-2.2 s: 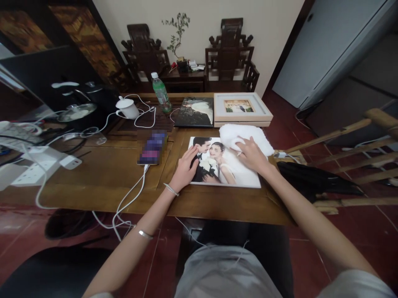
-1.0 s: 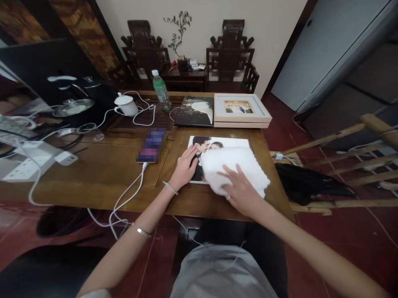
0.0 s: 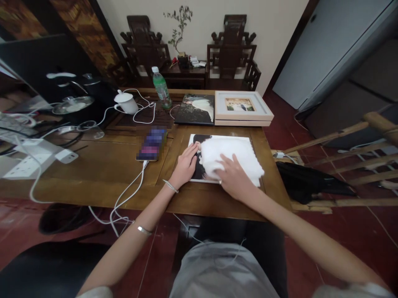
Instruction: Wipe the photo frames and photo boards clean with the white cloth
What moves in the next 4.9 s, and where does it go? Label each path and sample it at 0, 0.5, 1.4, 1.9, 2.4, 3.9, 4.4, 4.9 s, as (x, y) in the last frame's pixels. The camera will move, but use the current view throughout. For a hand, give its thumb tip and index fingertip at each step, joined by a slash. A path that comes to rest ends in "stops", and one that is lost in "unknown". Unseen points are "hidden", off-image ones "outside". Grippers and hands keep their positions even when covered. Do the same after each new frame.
white cloth: (231, 160) (244, 152) (246, 150) (207, 137) (255, 155) (246, 145) (248, 177) (239, 139)
right hand: (221, 177)/(213, 173) (235, 168)/(223, 162) (241, 169)/(228, 166) (204, 147)/(191, 144) (254, 175)/(242, 175) (244, 161)/(230, 159) (246, 198)/(233, 199) (236, 153)/(223, 151)

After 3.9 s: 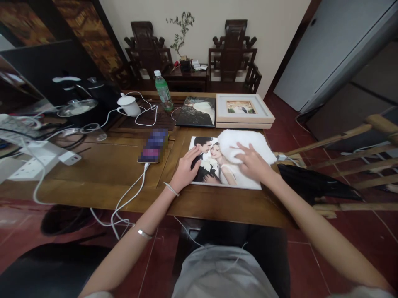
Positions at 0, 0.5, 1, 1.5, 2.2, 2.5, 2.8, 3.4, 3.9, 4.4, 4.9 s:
white cloth: (247, 147) (249, 180) (240, 141) (244, 183) (239, 153) (241, 184) (233, 149) (236, 178) (228, 138) (234, 172) (234, 140)
right hand: (245, 164)/(231, 161) (248, 202)/(234, 202) (238, 156)/(224, 153) (244, 204)/(230, 206) (235, 169)/(223, 167) (239, 206)/(225, 205) (228, 163)/(216, 161) (233, 199)/(220, 198) (221, 148)/(212, 147) (230, 189)/(217, 189) (223, 153)/(215, 148)

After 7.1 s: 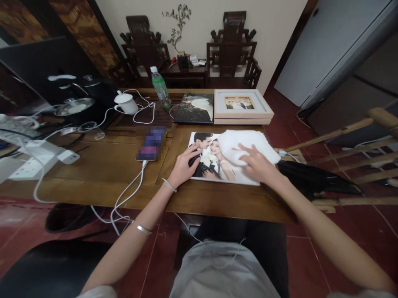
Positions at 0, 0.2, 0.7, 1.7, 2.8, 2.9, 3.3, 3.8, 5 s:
white cloth: (248, 148) (248, 136) (248, 170) (249, 168) (250, 149) (251, 139) (254, 164) (247, 143) (242, 134)
right hand: (249, 165)/(236, 163) (246, 150)/(233, 145) (252, 191)/(236, 193) (253, 189)/(239, 191) (251, 167)/(238, 165) (250, 154)/(238, 150) (250, 185)/(239, 184) (247, 159)/(235, 156) (238, 149)/(226, 144)

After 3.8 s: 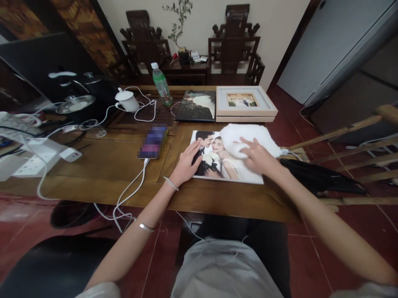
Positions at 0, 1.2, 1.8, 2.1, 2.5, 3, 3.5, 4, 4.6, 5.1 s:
white cloth: (250, 142) (245, 132) (242, 178) (238, 142) (237, 147) (232, 157) (232, 161) (244, 152) (251, 171) (253, 145)
right hand: (250, 158)/(237, 155) (241, 147)/(228, 143) (239, 200)/(226, 201) (230, 156)/(220, 153) (230, 164)/(220, 161) (231, 176)/(219, 177) (232, 181)/(221, 183) (248, 171)/(233, 172) (251, 191)/(238, 193) (251, 162)/(239, 161)

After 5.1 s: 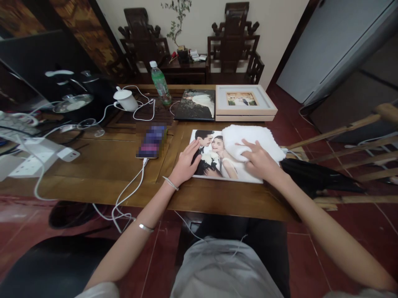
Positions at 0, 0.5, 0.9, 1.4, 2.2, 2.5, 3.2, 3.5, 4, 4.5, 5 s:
white cloth: (252, 144) (256, 154) (257, 162) (252, 147) (253, 153) (250, 143) (250, 148) (251, 141) (258, 161) (250, 140) (257, 163)
right hand: (251, 162)/(239, 161) (252, 174)/(242, 175) (253, 183)/(242, 185) (249, 166)/(237, 166) (249, 173)/(239, 173) (246, 162)/(235, 160) (247, 165)/(236, 165) (250, 159)/(238, 157) (263, 182)/(253, 187) (246, 156)/(235, 154) (251, 184)/(240, 184)

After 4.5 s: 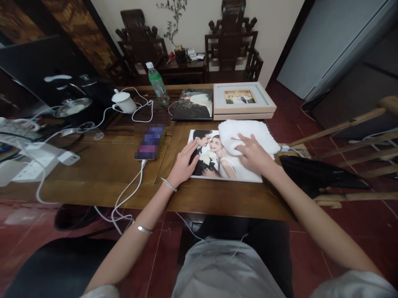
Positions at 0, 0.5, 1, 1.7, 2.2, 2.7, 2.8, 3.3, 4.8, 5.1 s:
white cloth: (248, 138) (255, 162) (242, 131) (252, 165) (243, 131) (254, 158) (256, 161) (244, 132) (229, 167) (232, 155)
right hand: (245, 155)/(233, 154) (250, 183)/(240, 184) (239, 147)/(228, 143) (249, 185)/(237, 186) (241, 145)/(229, 142) (249, 178)/(238, 178) (251, 181)/(240, 182) (241, 147)/(229, 143) (222, 187)/(212, 189) (234, 174)/(220, 175)

